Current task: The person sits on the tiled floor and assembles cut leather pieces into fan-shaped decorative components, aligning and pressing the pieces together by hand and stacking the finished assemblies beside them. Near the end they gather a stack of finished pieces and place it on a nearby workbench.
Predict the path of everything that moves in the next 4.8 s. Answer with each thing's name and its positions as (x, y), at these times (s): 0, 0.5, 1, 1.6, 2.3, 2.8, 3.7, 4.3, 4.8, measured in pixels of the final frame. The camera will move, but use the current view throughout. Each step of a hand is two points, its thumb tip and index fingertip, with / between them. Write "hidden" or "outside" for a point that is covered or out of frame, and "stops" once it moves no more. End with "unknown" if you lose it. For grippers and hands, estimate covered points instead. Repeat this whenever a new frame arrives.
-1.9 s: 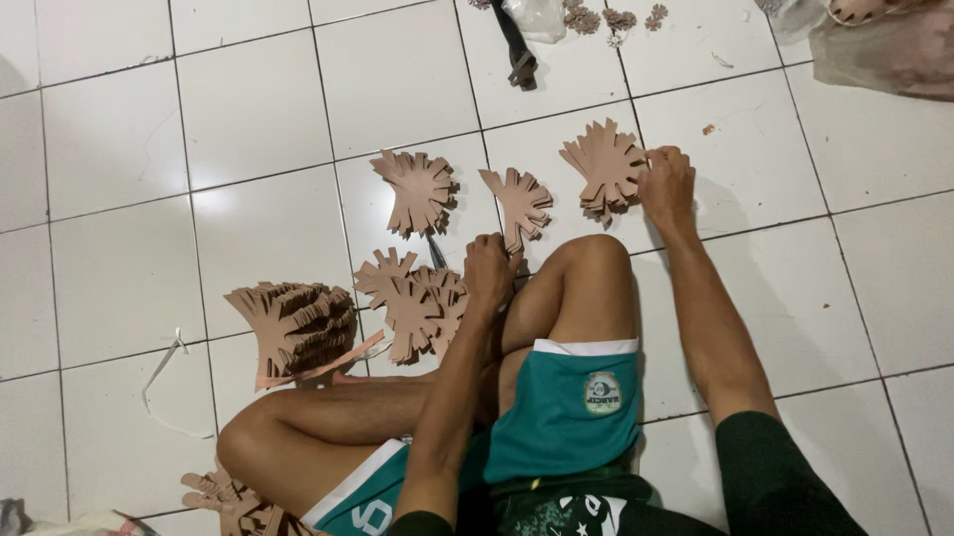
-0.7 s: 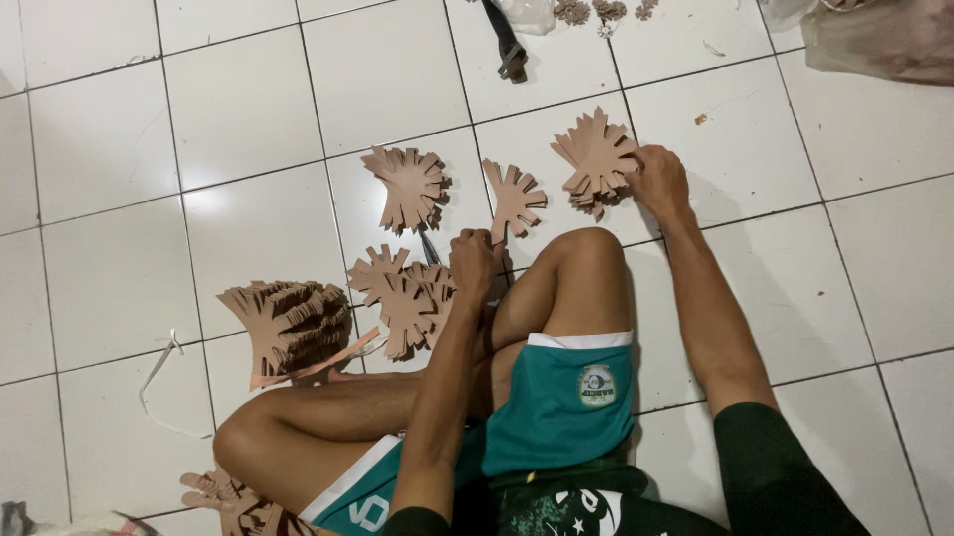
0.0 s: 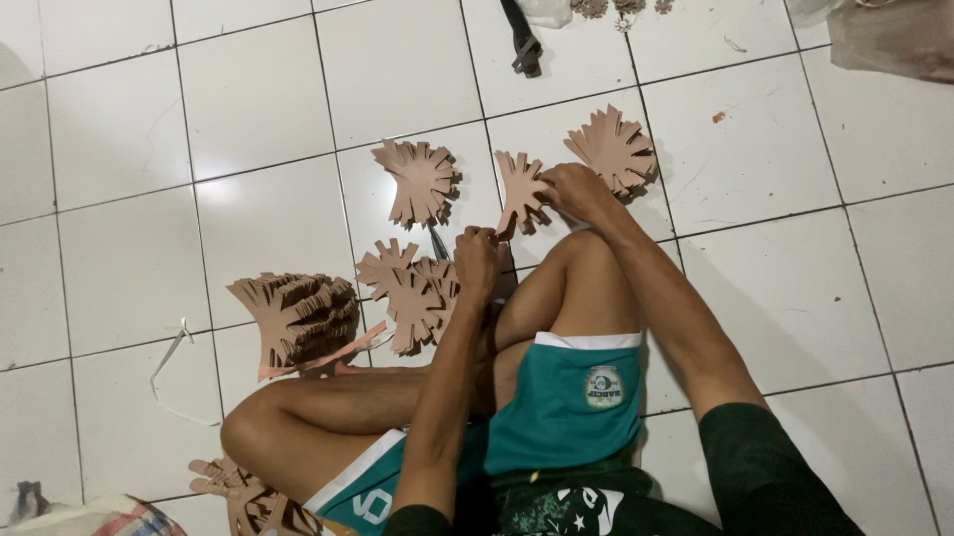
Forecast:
stack of tan leather fan cutouts: (613, 152) (613, 152) (613, 152) (617, 152) (610, 178) stops
bunch of tan leather fan cutouts: (417, 182) (417, 182) (417, 182) (417, 182) (417, 182) (417, 175) (431, 282) stops
tan leather fan cutout: (520, 191) (522, 195) (515, 197) (614, 152) hidden hidden hidden hidden hidden
left hand: (502, 244)/(492, 231) (509, 238)/(494, 233) (504, 233)/(495, 232) (605, 185)/(576, 176) (592, 185)/(568, 162) (404, 176)/(375, 173) (428, 276)/(434, 288) (411, 288)/(416, 288) (411, 286)/(415, 295)
right hand: (536, 190)/(539, 184) (633, 166)/(634, 146) (540, 204)/(535, 185) (648, 160)/(656, 140) (623, 173)/(646, 156) (429, 179)/(447, 150) (447, 254)/(449, 233) (455, 261)/(452, 256) (452, 262)/(451, 253)

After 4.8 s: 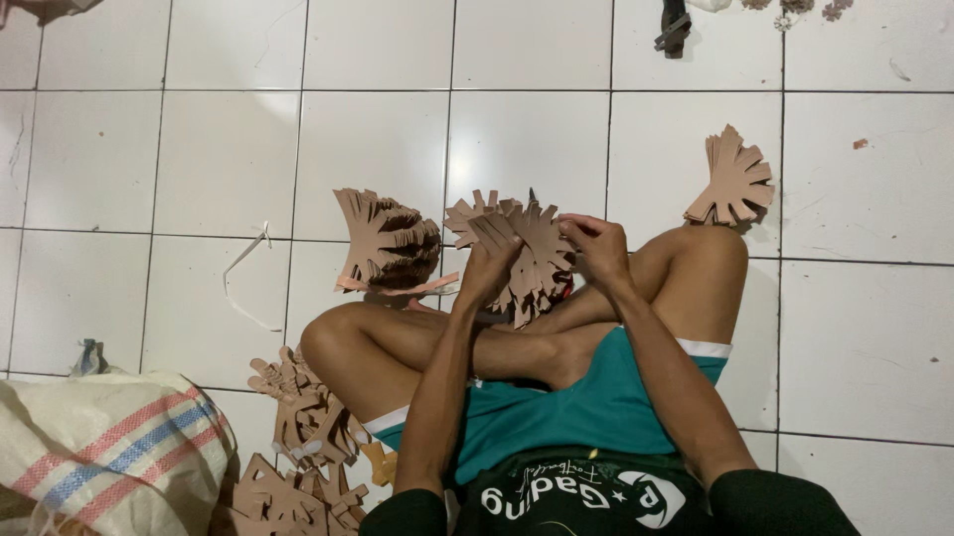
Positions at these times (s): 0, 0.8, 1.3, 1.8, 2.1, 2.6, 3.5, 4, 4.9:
bunch of tan leather fan cutouts: (522, 246) (530, 244) (510, 234) (496, 230) (515, 231) (512, 238) (522, 230) (521, 229) (535, 219)
left hand: (517, 239)/(516, 250) (523, 238)/(519, 252) (509, 238)/(509, 254) (516, 236)/(511, 235) (519, 238)/(515, 235) (521, 235)/(521, 246) (522, 241)/(516, 239) (515, 236)/(516, 233) (512, 213)/(530, 213)
right hand: (562, 225)/(559, 217) (583, 216)/(581, 207) (596, 182)/(611, 167) (576, 208)/(565, 214) (559, 220)/(557, 220) (607, 194)/(611, 180) (559, 221)/(560, 216) (556, 225)/(558, 216) (566, 214)/(563, 214)

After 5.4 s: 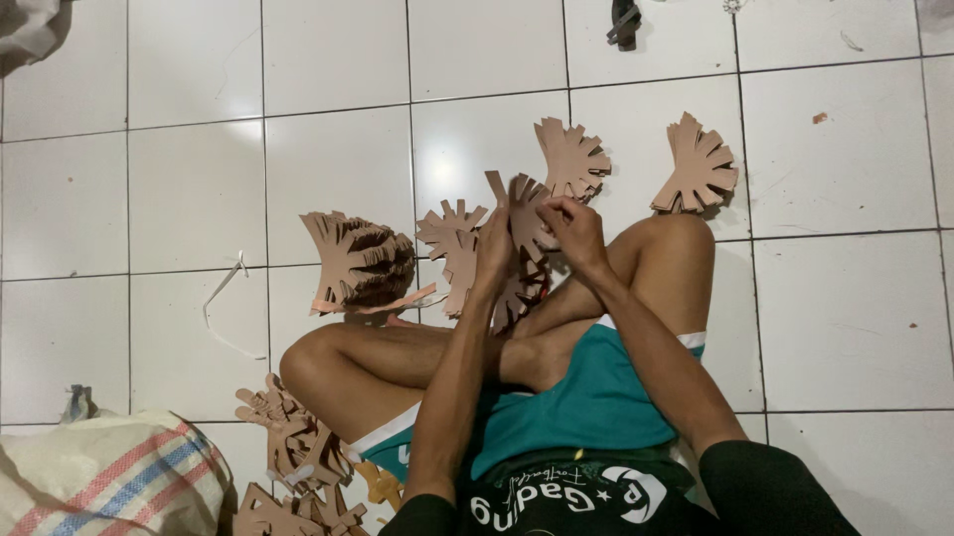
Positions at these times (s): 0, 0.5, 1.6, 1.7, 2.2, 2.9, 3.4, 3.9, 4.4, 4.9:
small bunch of tan leather cutouts: hidden (477, 263) (473, 254) (474, 253) (456, 248) (445, 256) (443, 257) (408, 263) (397, 266) (395, 264)
left hand: (499, 207)/(513, 214) (430, 271)/(426, 267) (470, 278)/(473, 264) (468, 279)/(471, 263) (460, 275)/(460, 262) (455, 274)/(444, 260) (454, 267)/(454, 274) (418, 270)/(396, 259) (411, 273)/(390, 262) (409, 272)/(390, 263)
right hand: (542, 208)/(541, 207) (547, 193)/(555, 184) (507, 258)/(509, 242) (519, 247)/(520, 232) (548, 234)/(548, 228) (549, 234)/(549, 230) (504, 237)/(505, 233) (526, 264)/(524, 256) (535, 280)/(524, 268) (562, 221)/(559, 202)

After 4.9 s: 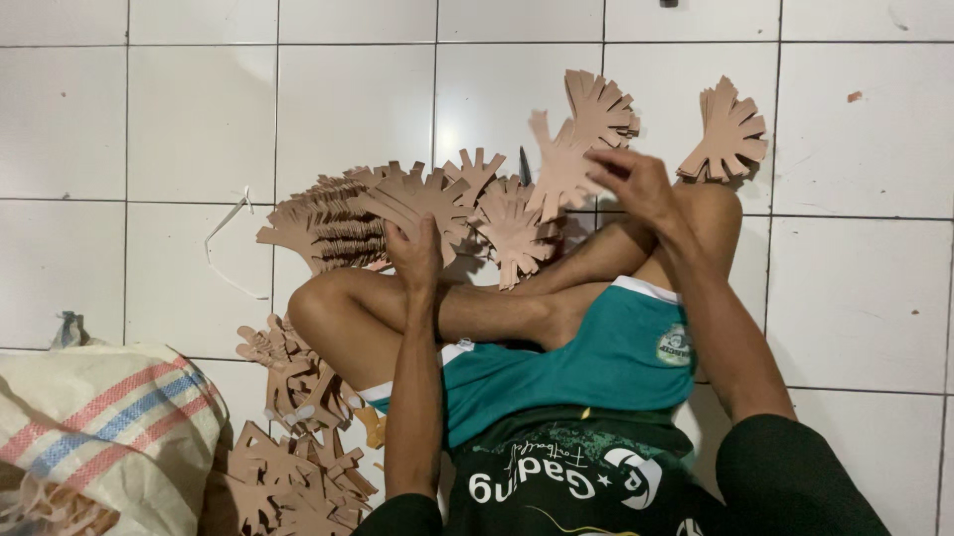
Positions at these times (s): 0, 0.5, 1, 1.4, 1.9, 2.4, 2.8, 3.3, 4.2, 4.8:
left hand: (428, 215)/(408, 205) (412, 208)/(388, 200) (472, 232)/(463, 233) (497, 235)/(494, 238) (474, 226)/(476, 226) (467, 223)/(458, 212) (473, 228)/(459, 215) (471, 227)/(459, 218) (471, 195)/(475, 188) (537, 183)/(546, 187)
right hand: (591, 175)/(589, 156) (565, 182)/(570, 168) (546, 221)/(554, 214) (549, 227)/(555, 224) (533, 222)/(538, 223) (547, 192)/(541, 193) (530, 211)/(531, 214) (542, 195)/(546, 195) (559, 175)/(547, 170) (577, 184)/(576, 167)

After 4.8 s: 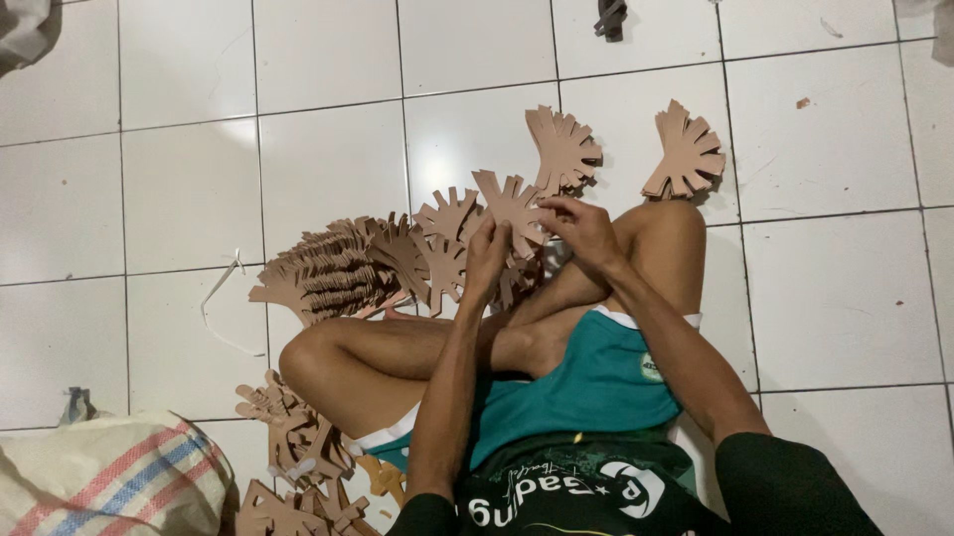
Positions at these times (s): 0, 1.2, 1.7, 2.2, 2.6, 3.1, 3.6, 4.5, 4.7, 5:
tan leather cutout with brown back: hidden hidden hidden (498, 233) (498, 233) (488, 213) (405, 223) stops
tan leather fan cutout: hidden (515, 256) (516, 245) (551, 187) hidden hidden hidden hidden hidden hidden
tan leather fan cutout: hidden hidden hidden hidden hidden hidden (492, 253) (500, 249) (534, 207) (559, 149)
left hand: (505, 222)/(516, 223) (474, 283)/(465, 289) (492, 284)/(485, 297) (462, 264)/(467, 259) (483, 283)/(470, 280) (483, 287)/(480, 289) (477, 279)/(482, 282) (489, 278)/(490, 258) (470, 268)/(476, 256) (467, 276)/(466, 269)
right hand: (543, 219)/(541, 202) (542, 243)/(543, 234) (549, 238)/(543, 233) (580, 188)/(578, 181) (529, 226)/(534, 209) (506, 220)/(501, 212) (518, 256)/(513, 241) (530, 260)/(525, 239) (559, 217)/(559, 198) (592, 156)/(593, 137)

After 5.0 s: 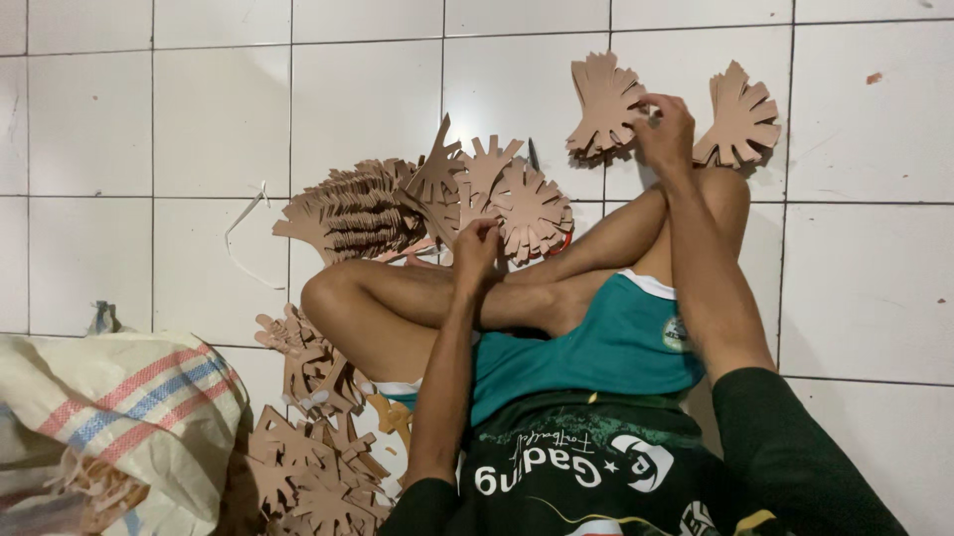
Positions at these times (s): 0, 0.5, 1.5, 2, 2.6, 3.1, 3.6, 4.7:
thick stack of tan leather fan cutouts: (605, 106) (605, 106) (605, 106) (605, 106) (605, 106) (605, 106) (605, 106) (615, 84)
left hand: (494, 228)/(493, 222) (480, 229)/(483, 224) (517, 230)/(509, 220) (518, 227)/(521, 220) (515, 238)/(504, 236) (520, 242)/(521, 234) (522, 239)/(526, 221) (605, 102)/(596, 111)
right hand: (641, 112)/(645, 91) (541, 229)/(552, 209) (587, 171)/(580, 171) (566, 199)/(562, 199) (641, 112)/(647, 104) (565, 221)/(571, 216) (570, 199)/(571, 194) (633, 105)/(639, 84)

